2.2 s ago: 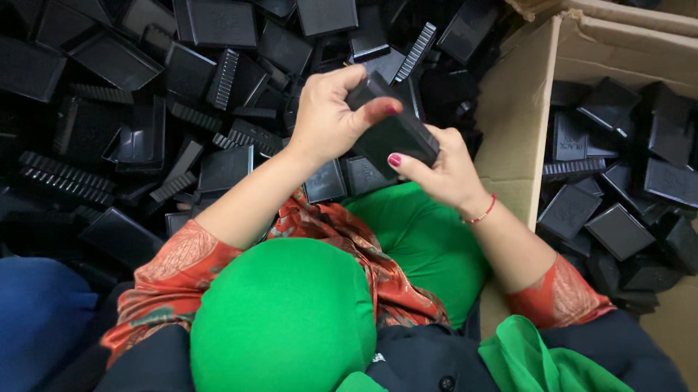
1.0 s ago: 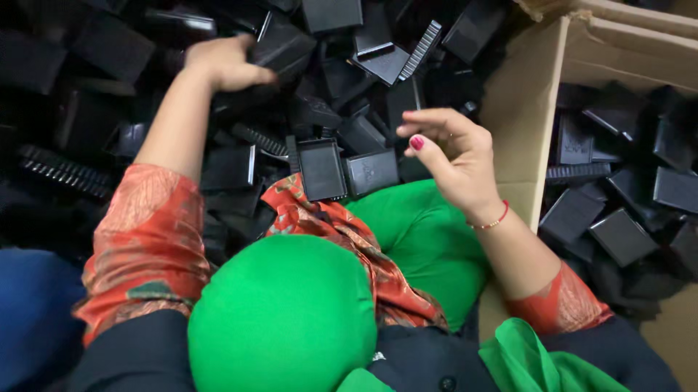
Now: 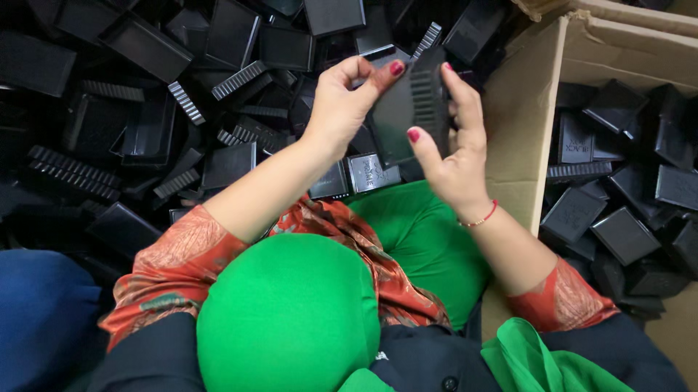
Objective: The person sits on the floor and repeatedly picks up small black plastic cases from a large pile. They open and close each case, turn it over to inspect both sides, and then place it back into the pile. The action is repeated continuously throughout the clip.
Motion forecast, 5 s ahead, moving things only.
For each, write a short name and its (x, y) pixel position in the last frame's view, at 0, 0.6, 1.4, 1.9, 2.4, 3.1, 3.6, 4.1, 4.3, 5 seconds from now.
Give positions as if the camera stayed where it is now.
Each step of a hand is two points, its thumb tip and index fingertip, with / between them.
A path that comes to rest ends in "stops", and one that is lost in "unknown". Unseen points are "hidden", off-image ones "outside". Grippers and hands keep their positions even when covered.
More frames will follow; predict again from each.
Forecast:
black plastic case with ribbed edge: (410, 111) (426, 90) (391, 125) (515, 83) (619, 185) stops
ribbed black plastic case half: (232, 35) (232, 35) (232, 35) (232, 35) (215, 54) (400, 139) (447, 96) (442, 97) stops
black plastic case half: hidden hidden hidden hidden hidden hidden hidden hidden (346, 53) (397, 104)
left hand: (395, 67)/(387, 84) (416, 136)/(397, 52) (404, 119)/(375, 78) (318, 34)/(353, 60) (245, 102)/(238, 77) (344, 91)/(340, 70) unknown
right hand: (414, 131)/(450, 73) (443, 115)/(455, 71) (388, 173)/(392, 110) (507, 138)/(479, 83) (448, 127)/(438, 110) (413, 139)/(397, 124) (523, 90)/(455, 89) (497, 98)/(445, 95) (475, 95)/(441, 90) (432, 127)/(448, 70)

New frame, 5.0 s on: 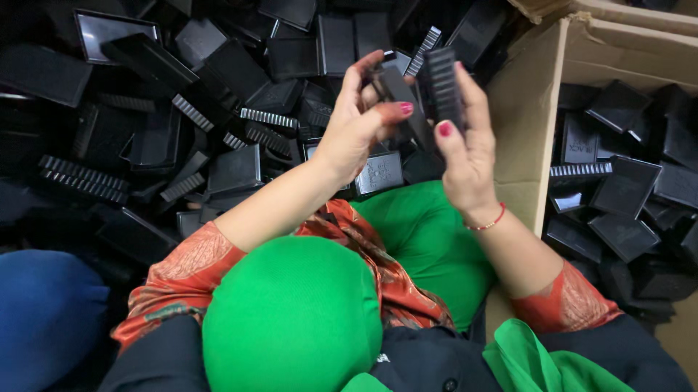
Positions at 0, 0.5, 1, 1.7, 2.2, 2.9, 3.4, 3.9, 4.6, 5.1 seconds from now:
ribbed black plastic case half: (442, 98) (418, 113) (421, 119) hidden hidden hidden hidden hidden hidden hidden
ribbed black plastic case half: (336, 45) (336, 45) (336, 45) (336, 45) (341, 50) (430, 139) (449, 143) (441, 148) (453, 110) (437, 112)
left hand: (404, 112)/(384, 53) (403, 123)/(400, 69) (413, 130)/(396, 75) (296, 30)/(302, 40) (348, 82)/(345, 26) (407, 112)/(409, 107) unknown
right hand: (436, 128)/(452, 72) (432, 137)/(430, 84) (411, 159)/(415, 102) (505, 144)/(485, 93) (423, 149)/(417, 134) (429, 150)/(424, 103) (462, 131)/(431, 104) (453, 138)/(417, 106) (489, 105)/(443, 91) (464, 114)/(433, 96)

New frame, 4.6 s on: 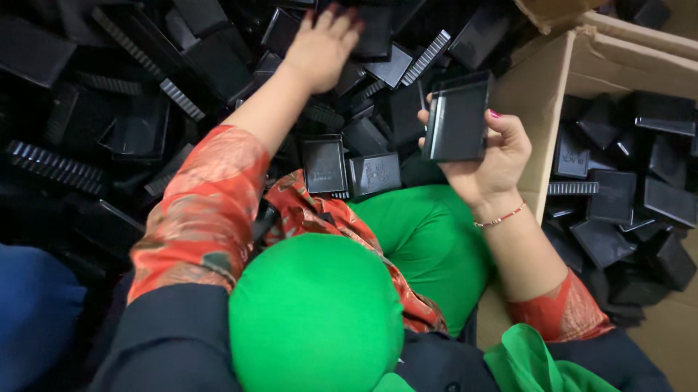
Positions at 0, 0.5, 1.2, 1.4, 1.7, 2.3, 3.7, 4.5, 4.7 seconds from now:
ribbed black plastic case half: (458, 117) (440, 117) (450, 117) (459, 115) (456, 116) (438, 127) hidden hidden hidden
black plastic case half: hidden (315, 111) (413, 127) (420, 128) (417, 128) (420, 130) hidden hidden hidden
black plastic case half: hidden hidden hidden hidden hidden hidden (292, 78) (424, 130) (444, 124)
left hand: (334, 61)/(357, 25) (311, 110)/(302, 82) (400, 102)/(391, 39) (417, 128)/(414, 41) (418, 135)/(410, 59) (420, 133)/(411, 68) (288, 97)/(286, 63) (288, 75)/(273, 39) (233, 82)/(223, 48)
right hand: (493, 113)/(447, 95) (466, 120)/(435, 99) (441, 125)/(479, 70) (444, 130)/(476, 73) (441, 140)/(462, 83) (459, 143)/(452, 87) (439, 148)/(434, 135) (463, 121)/(444, 115) (468, 123)/(449, 112)

